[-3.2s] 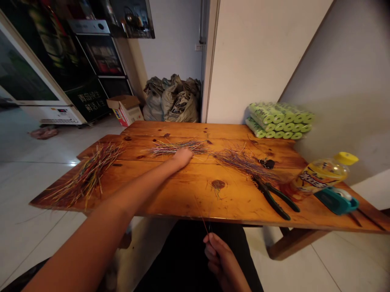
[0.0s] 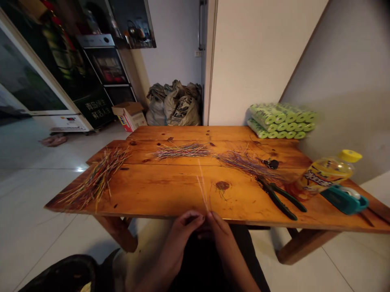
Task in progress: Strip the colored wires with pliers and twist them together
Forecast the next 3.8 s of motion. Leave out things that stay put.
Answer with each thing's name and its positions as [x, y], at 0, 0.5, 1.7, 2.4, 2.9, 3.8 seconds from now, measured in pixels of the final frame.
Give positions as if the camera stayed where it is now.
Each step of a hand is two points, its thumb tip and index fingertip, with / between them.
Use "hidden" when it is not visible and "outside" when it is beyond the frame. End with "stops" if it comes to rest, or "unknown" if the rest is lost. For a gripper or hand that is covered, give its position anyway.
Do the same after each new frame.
bunch of thin white wires: [207, 213] [203, 220] [202, 232] [198, 233] [186, 225] [190, 229]
left hand: [203, 218]/[204, 222] [202, 219]/[199, 223] [206, 232]/[210, 231] [200, 227]/[202, 227] [187, 210]/[189, 211] [192, 220]/[193, 223]
right hand: [209, 210]/[203, 220] [202, 222]/[201, 238] [191, 182]/[188, 178] unknown

